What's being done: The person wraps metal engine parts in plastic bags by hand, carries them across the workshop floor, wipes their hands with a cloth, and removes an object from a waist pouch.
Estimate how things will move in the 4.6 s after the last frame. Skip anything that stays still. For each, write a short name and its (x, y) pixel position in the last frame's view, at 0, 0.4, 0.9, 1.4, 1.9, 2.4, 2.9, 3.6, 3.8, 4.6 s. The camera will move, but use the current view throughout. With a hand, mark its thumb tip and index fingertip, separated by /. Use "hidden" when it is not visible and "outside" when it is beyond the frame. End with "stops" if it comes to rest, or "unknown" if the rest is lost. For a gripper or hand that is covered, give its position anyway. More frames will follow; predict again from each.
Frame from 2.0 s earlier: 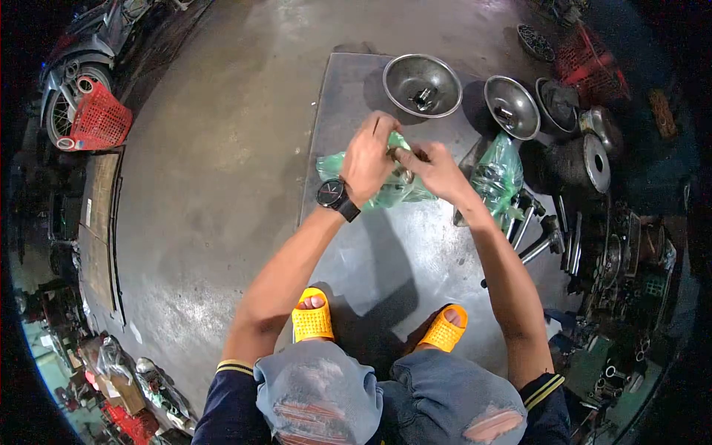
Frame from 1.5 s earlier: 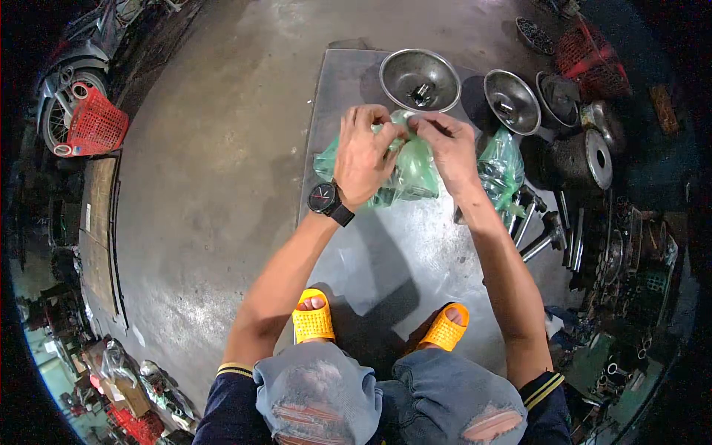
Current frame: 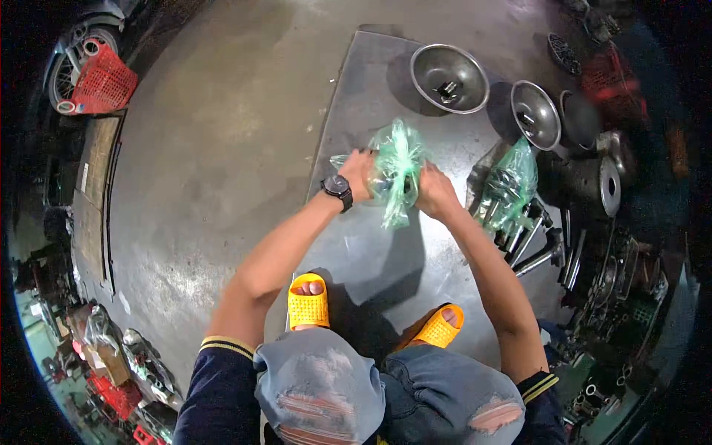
green plastic bag with long metal parts: (394, 170) (398, 171) (394, 169) (397, 169) (413, 164) (411, 176) (414, 180) (415, 173) (411, 174) (406, 169)
left hand: (383, 184)/(384, 168) (370, 169)/(367, 150) (385, 196)/(385, 215) (349, 216)/(338, 227) (425, 165)/(421, 168) (423, 146)/(415, 158) (429, 160)/(418, 150) (425, 165)/(427, 141) (419, 163)/(424, 142) (412, 178)/(407, 169)
right hand: (411, 191)/(415, 166) (423, 197)/(427, 164) (434, 118)/(434, 120) (467, 118)/(458, 114) (440, 132)/(440, 131) (441, 153)/(441, 135) (433, 157)/(436, 161) (433, 169)/(435, 144) (437, 169)/(435, 157) (450, 157)/(452, 151)

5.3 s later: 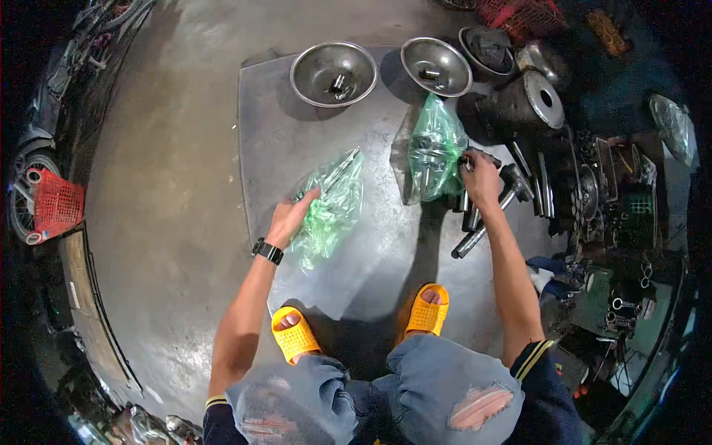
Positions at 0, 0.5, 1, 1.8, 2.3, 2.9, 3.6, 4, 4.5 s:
green plastic bag with long metal parts: (330, 208) (324, 207) (118, 375) hidden hidden hidden hidden outside outside
green plastic bag with crankshaft: (435, 150) (423, 140) (386, 279) hidden hidden hidden hidden outside outside
left hand: (316, 191)/(301, 207) (303, 191)/(312, 202) (117, 396)/(143, 389) unknown
right hand: (468, 167)/(470, 156) (462, 139)/(464, 140) (413, 106)/(417, 147) unknown

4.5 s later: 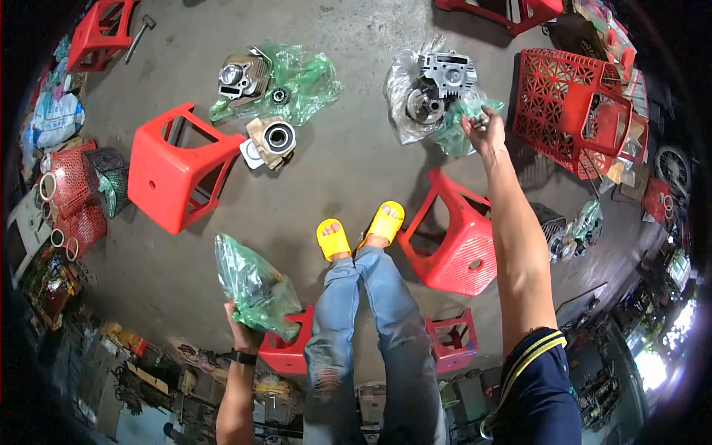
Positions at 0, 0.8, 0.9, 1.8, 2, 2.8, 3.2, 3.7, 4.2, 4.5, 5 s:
green plastic bag with long metal parts: (256, 287) (312, 237) (312, 236) (296, 66) (293, 71) (300, 96) (300, 96) hidden hidden hidden hidden
left hand: (232, 297)/(249, 286) (282, 260)/(310, 244) (286, 268)/(307, 257) (240, 234)/(237, 219) (251, 241)/(250, 228) outside outside outside outside outside outside
right hand: (481, 107)/(476, 111) (323, 300)/(349, 260) (293, 298)/(316, 265) (292, 69)/(320, 81) (283, 79)/(314, 91) (397, 426)/(391, 419) outside outside outside outside outside

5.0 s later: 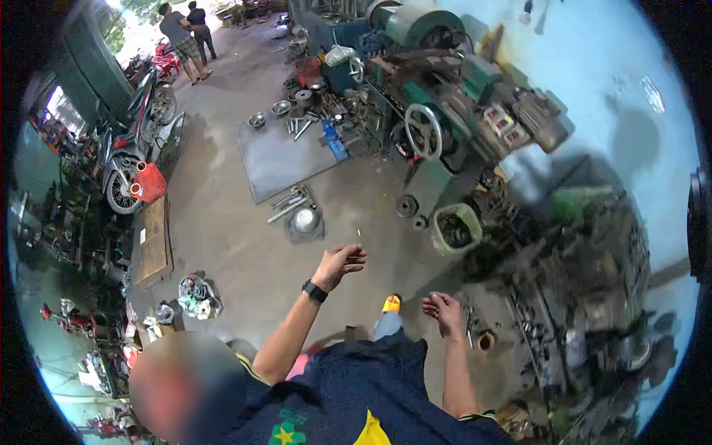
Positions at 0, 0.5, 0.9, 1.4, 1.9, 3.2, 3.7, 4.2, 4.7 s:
dark blue rag: (373, 44) (373, 44) (373, 44) (373, 44) (370, 48) (291, 111) (337, 54) (354, 41) (332, 44)
left hand: (354, 244)/(360, 248) (325, 139)/(331, 140) (313, 80)/(319, 82) (291, 91)/(295, 94) (294, 88)/(298, 91) (280, 86)/(279, 84) (343, 44)/(347, 49) (351, 51)/(352, 48) (334, 37)/(336, 41)
right hand: (435, 295)/(430, 295) (384, 131)/(382, 137) (352, 75)/(351, 80) (361, 29)/(363, 28) (371, 34)/(372, 33) (281, 86)/(283, 83) (342, 39)/(350, 35) (365, 17)/(376, 10) (326, 19)/(341, 20)

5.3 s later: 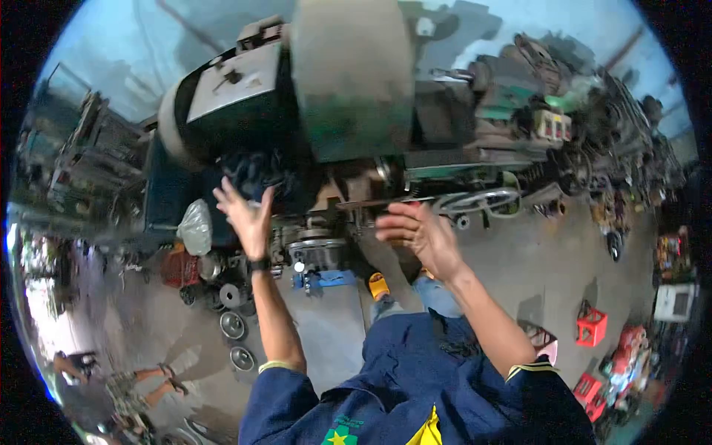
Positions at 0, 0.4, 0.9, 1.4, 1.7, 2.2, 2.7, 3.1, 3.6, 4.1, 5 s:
light grey rag: hidden hidden hidden hidden hidden hidden (402, 223) (405, 285) (403, 265) (398, 294) (394, 299)
left hand: (268, 191)/(229, 181) (390, 243)/(396, 237) (457, 273)/(456, 273) (473, 288)/(473, 285) (432, 303)/(433, 300) (402, 287)/(400, 286) (399, 279)/(398, 274) (390, 292)/(391, 282) (408, 290)/(405, 278) (397, 296)/(394, 291) (389, 309)/(385, 301)
right hand: (430, 203)/(391, 210) (446, 234)/(430, 238) (502, 267)/(502, 269) (478, 281)/(480, 281) (429, 250)/(429, 251) (389, 202)/(393, 195) (418, 227)/(416, 223) (413, 277)/(407, 267) (402, 259)/(401, 255) (418, 297)/(410, 288) (419, 317)/(408, 302)

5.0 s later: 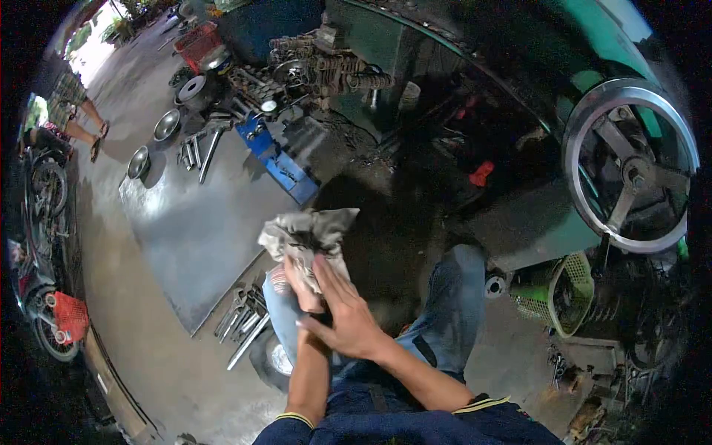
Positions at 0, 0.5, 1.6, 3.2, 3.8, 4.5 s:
light grey rag: (308, 240) (356, 243) (414, 216) hidden hidden hidden
left hand: (285, 258)/(296, 244) (320, 240)/(349, 222) (374, 249)/(386, 234) unknown
right hand: (303, 317)/(319, 259) (351, 233)/(362, 216) (402, 197)/(408, 188) unknown

